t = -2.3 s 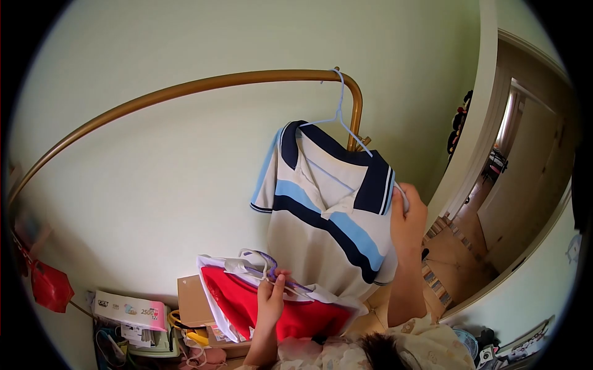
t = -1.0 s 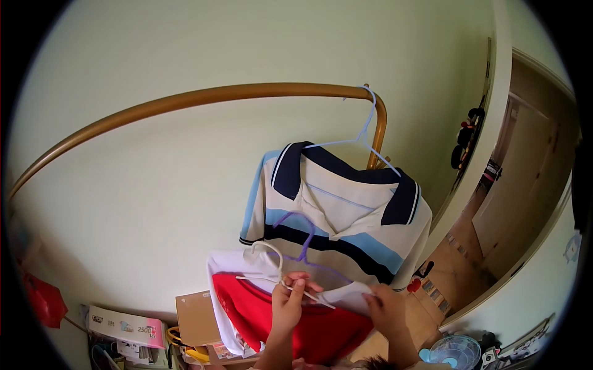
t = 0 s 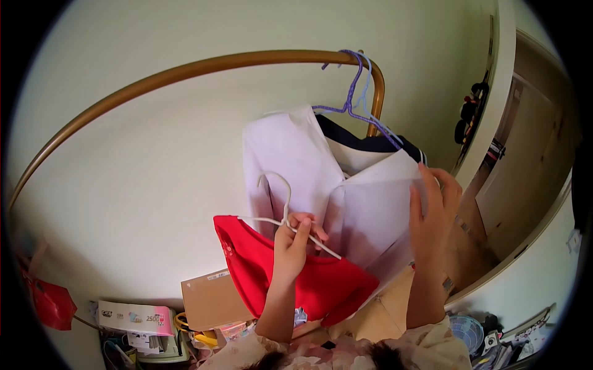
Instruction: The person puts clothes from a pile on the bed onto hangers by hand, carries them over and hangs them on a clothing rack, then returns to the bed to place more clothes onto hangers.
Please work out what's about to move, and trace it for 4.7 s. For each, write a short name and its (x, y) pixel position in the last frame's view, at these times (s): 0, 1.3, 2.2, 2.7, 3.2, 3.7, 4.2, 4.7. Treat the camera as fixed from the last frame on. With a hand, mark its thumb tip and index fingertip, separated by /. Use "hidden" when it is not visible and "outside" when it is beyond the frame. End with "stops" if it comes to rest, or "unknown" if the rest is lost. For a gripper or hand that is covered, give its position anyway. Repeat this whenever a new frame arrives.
white shirt on purple hanger: (329, 199) (317, 131) (317, 131) (317, 131) (317, 131) hidden hidden hidden
red sweater on white hanger: (301, 282) (338, 260) (332, 215) (327, 222) (327, 222) hidden hidden hidden
left hand: (306, 218)/(315, 219) (302, 276)/(312, 260) (296, 283)/(306, 274) (335, 291)/(343, 286) outside unknown
right hand: (418, 189)/(423, 167) (435, 260)/(431, 239) (416, 188)/(411, 167) (393, 261)/(415, 238) outside unknown

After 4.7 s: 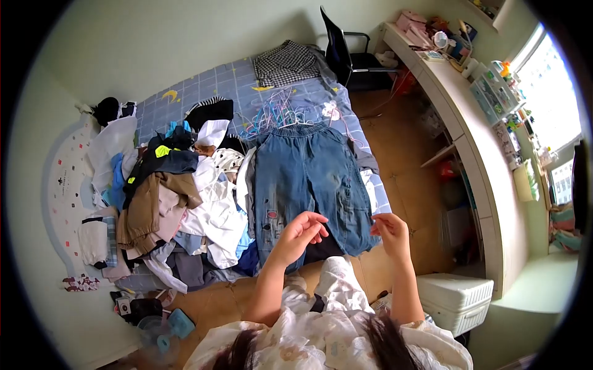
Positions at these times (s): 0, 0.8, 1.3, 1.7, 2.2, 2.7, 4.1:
blue jeans on white hanger: (310, 185) (302, 192) (302, 194) (306, 205) (292, 211) (281, 228) (231, 297)
dark top with checked collar and sleeves on hanger: (324, 246) (324, 246) (324, 246) (305, 176) (309, 191) (309, 209) (269, 277)
white top with black trim on hanger: (245, 185) (245, 185) (245, 185) (245, 185) (245, 185) (304, 173) (290, 272)
left hand: (318, 225)/(325, 221) (320, 160)/(321, 161) (323, 142)/(306, 139) (317, 153)/(317, 156) (319, 148)/(310, 146) (310, 169)/(313, 170) (304, 341)/(297, 332)
right hand: (378, 221)/(374, 219) (311, 125)/(311, 122) (323, 136)/(323, 133) (325, 130)/(326, 125) (333, 143)/(334, 136) (323, 136)/(323, 129) (344, 343)/(338, 334)

